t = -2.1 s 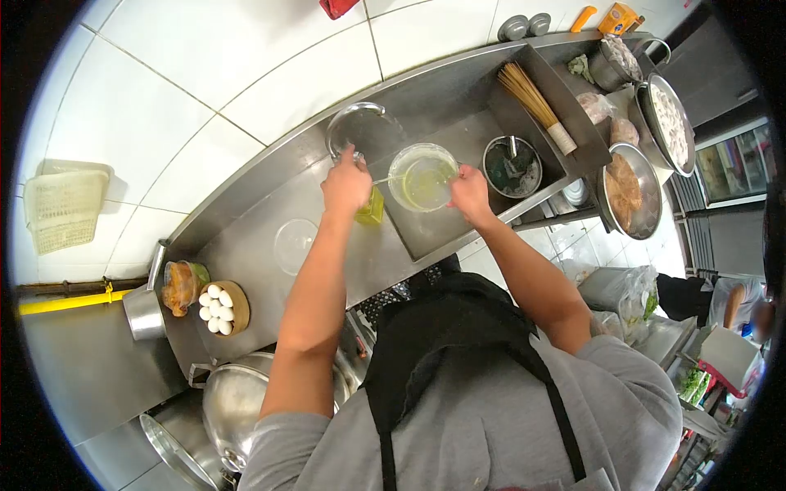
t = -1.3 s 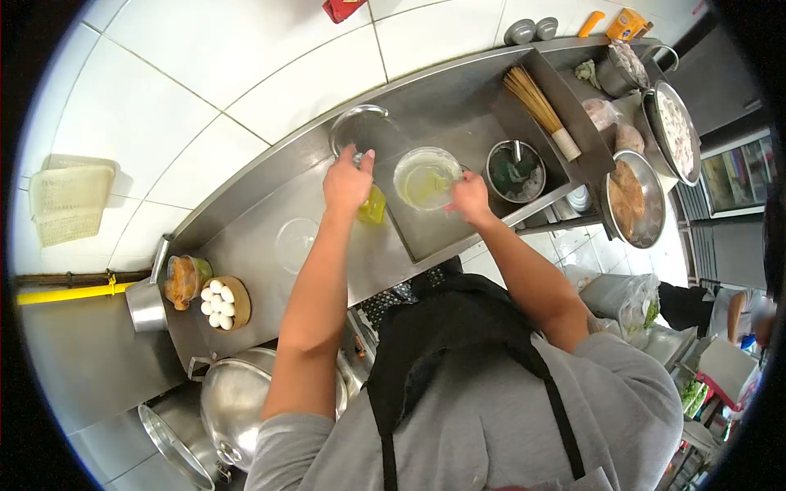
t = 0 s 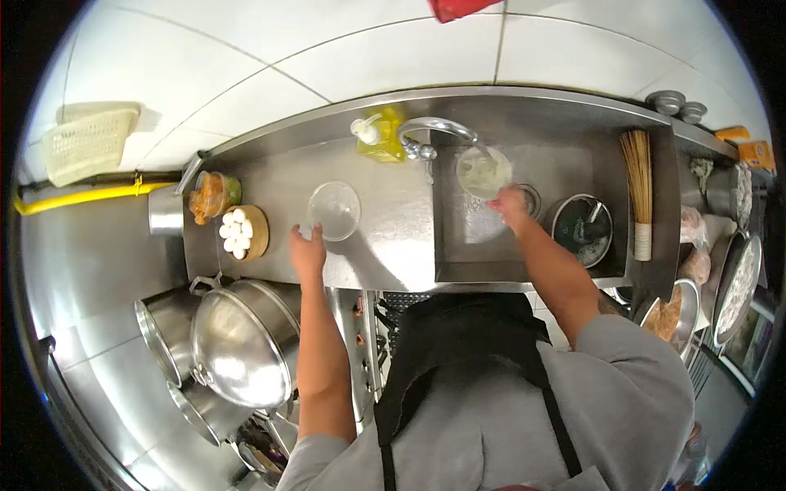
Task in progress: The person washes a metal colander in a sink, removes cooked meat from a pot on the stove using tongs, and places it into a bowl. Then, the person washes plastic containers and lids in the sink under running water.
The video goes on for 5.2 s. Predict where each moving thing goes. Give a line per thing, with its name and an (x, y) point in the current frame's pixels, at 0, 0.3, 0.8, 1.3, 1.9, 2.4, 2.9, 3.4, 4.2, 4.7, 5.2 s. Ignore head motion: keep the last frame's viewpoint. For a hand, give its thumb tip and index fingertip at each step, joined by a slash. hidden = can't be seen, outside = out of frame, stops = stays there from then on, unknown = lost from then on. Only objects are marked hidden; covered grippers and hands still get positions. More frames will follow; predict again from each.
clear round plastic container: (484, 172) (483, 180) (482, 182) (490, 188) (490, 188) (486, 177) (498, 197) (510, 219) (506, 192) (504, 193) (489, 219)
clear round plastic lid: (334, 211) (347, 214) (392, 237) (447, 232) (469, 167) (379, 226) (373, 220) stops
left hand: (318, 227)/(294, 226) (329, 231)/(320, 232) (345, 231)/(336, 234) (426, 224)/(409, 223) (477, 157)/(469, 146) (345, 226)/(331, 220) (478, 206)/(477, 199) (484, 221)/(486, 218) (486, 167)/(485, 173) (485, 167)/(482, 168) (468, 200)/(466, 209)
right hand: (499, 187)/(496, 183) (507, 195)/(511, 197) (468, 174)/(470, 176) (456, 209)/(455, 212) (479, 172)/(480, 161) (466, 184)/(468, 175) (500, 217)/(504, 218) (514, 199)/(518, 198) (481, 228)/(490, 209) (493, 244)/(500, 223) (503, 243)/(512, 241)

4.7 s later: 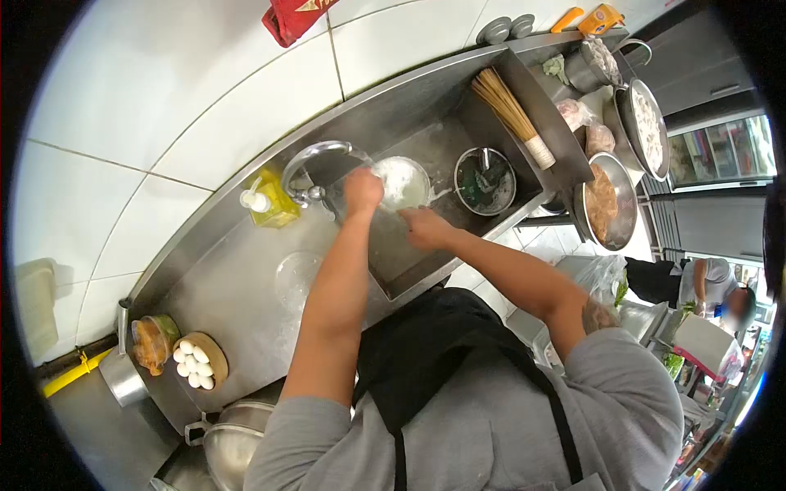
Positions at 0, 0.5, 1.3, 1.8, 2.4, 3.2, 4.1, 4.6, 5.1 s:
clear round plastic container: (399, 185) (400, 216) (386, 205) (395, 199) (422, 166) (416, 190) (420, 169) (426, 166) (420, 169)
dark green scouring pad: (480, 183) (480, 183) (480, 183) (480, 183) (480, 183) (476, 178) hidden hidden (397, 151)
left hand: (371, 178)/(369, 181) (373, 216)/(375, 225) (365, 214)/(363, 216) (359, 195)/(359, 199) (391, 147)/(403, 147) (380, 184)/(388, 183) (394, 155)/(404, 159) (390, 158)/(401, 158) (401, 178)/(403, 175)
right hand: (416, 238)/(411, 217) (424, 231)/(431, 226) (360, 168)/(361, 169) (393, 177)/(398, 173) (422, 171)/(420, 157) (479, 181)/(478, 171) (428, 188)/(424, 183) (399, 168)/(394, 169) (397, 150)/(398, 146)

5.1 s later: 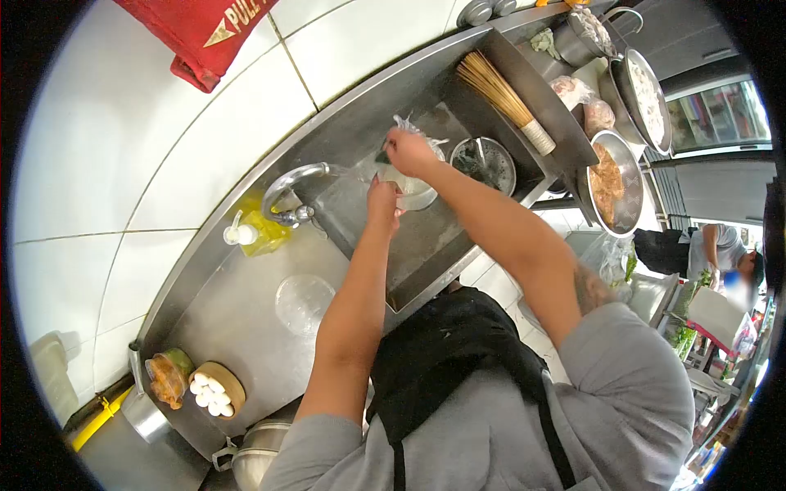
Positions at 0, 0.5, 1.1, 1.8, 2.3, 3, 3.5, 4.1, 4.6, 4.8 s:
clear round plastic container: (410, 176) (382, 192) (396, 201) (388, 181) (382, 182) (383, 165) (385, 181) (386, 164) (390, 171) (392, 182)
dark green scouring pad: (384, 155) (369, 156) (352, 157) (365, 160) (372, 161) (387, 190) (376, 157) (384, 202) (389, 149) (366, 158)
left hand: (393, 183)/(394, 179) (365, 179)/(361, 168) (373, 186)/(369, 186) (371, 172)/(370, 169) (360, 182)/(354, 165) (363, 164)/(347, 148) (356, 188)/(348, 176) (373, 173)/(351, 152) (369, 174)/(367, 158) (370, 173)/(367, 162)
right hand: (384, 153)/(385, 148) (379, 183)/(374, 178) (357, 169)/(352, 164) (369, 168)/(361, 155) (374, 169)/(361, 156) (386, 178)/(385, 180) (384, 164)/(378, 161) (381, 192)/(384, 191) (394, 156)/(391, 148) (378, 158)/(369, 150)

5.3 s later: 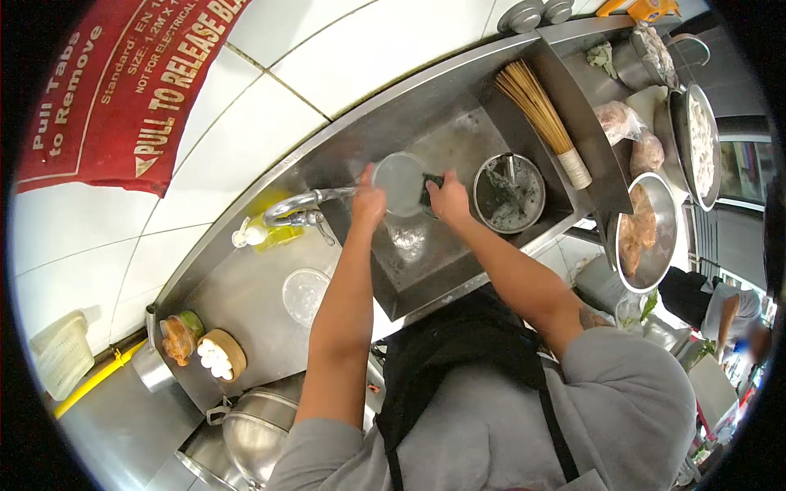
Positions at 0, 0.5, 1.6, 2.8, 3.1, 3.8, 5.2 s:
clear round plastic container: (400, 184) (393, 180) (416, 195) (465, 196) (459, 202) (443, 171) (455, 202)
dark green scouring pad: (431, 190) (383, 197) hidden (451, 153) (446, 140) (531, 160) hidden
left hand: (379, 192)/(368, 165) (380, 176)/(370, 162) (410, 178)/(408, 186) (440, 161)/(454, 171) (435, 161)/(445, 169) (428, 157)/(438, 161) (441, 216)/(462, 177)
right hand: (425, 183)/(437, 180) (388, 209)/(383, 204) (493, 201)/(490, 194) (450, 165)/(458, 163) (449, 150)/(459, 145) (521, 169)/(532, 155) (419, 165)/(427, 150)

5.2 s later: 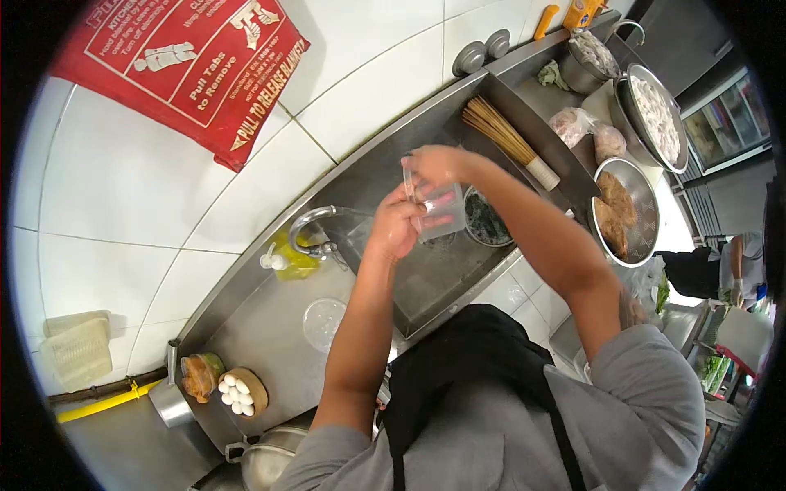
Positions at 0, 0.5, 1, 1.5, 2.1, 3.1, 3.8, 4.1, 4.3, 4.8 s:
clear round plastic container: (436, 204) (423, 212) (400, 236) (397, 237) (405, 236) (396, 232) (396, 235) (400, 232) (398, 222) (400, 196)
dark green scouring pad: hidden (447, 163) (439, 182) (430, 205) hidden hidden hidden hidden hidden (436, 212)
left hand: (425, 211)/(437, 182) (373, 202)/(381, 226) (357, 182)/(371, 204) (352, 181)/(359, 193) (355, 178)/(355, 193) (354, 195)/(365, 220) (373, 194)/(373, 210) (383, 197)/(377, 208) (369, 197)/(364, 200) (384, 210)/(367, 187)
right hand: (405, 181)/(411, 173) (436, 144)/(442, 175) (386, 200)/(414, 204) (411, 208)/(424, 202) (397, 193)/(410, 187) (397, 194)/(403, 191) (389, 192)/(392, 198) (397, 192)/(400, 200) (400, 183)/(405, 190) (447, 190)/(432, 200)

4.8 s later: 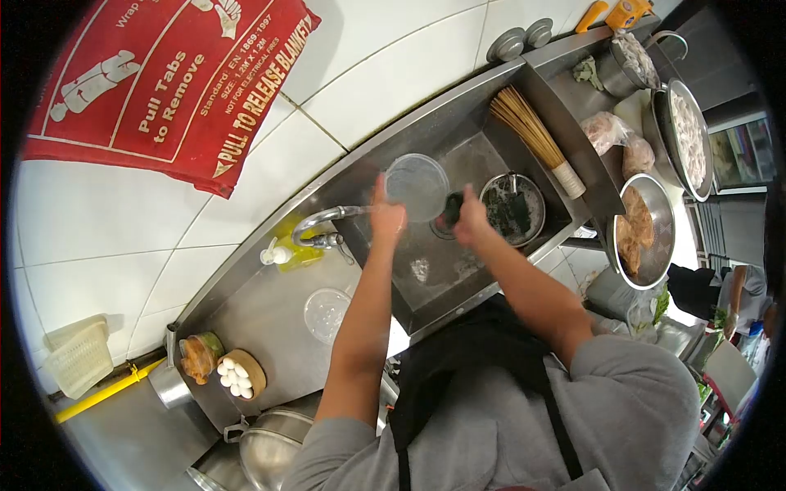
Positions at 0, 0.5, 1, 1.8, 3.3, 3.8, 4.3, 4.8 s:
clear round plastic container: (415, 188) (413, 233) (397, 204) (403, 200) (397, 217) (416, 198) stops
dark green scouring pad: (452, 209) (393, 207) (423, 192) (393, 202) hidden hidden (436, 161) (439, 158)
left hand: (397, 203)/(380, 175) (392, 226)/(391, 216) (373, 200)/(374, 180) (383, 189)/(375, 180) (367, 185)/(378, 185) (376, 189)/(391, 195) (405, 191)/(384, 170) (376, 185)/(383, 186)
right hand: (467, 186)/(449, 195) (406, 210)/(409, 202) (416, 202)/(419, 210) (387, 210)/(388, 200) (385, 215)/(384, 193) (441, 164)/(423, 167) (431, 157)/(423, 173) (433, 158)/(426, 169)

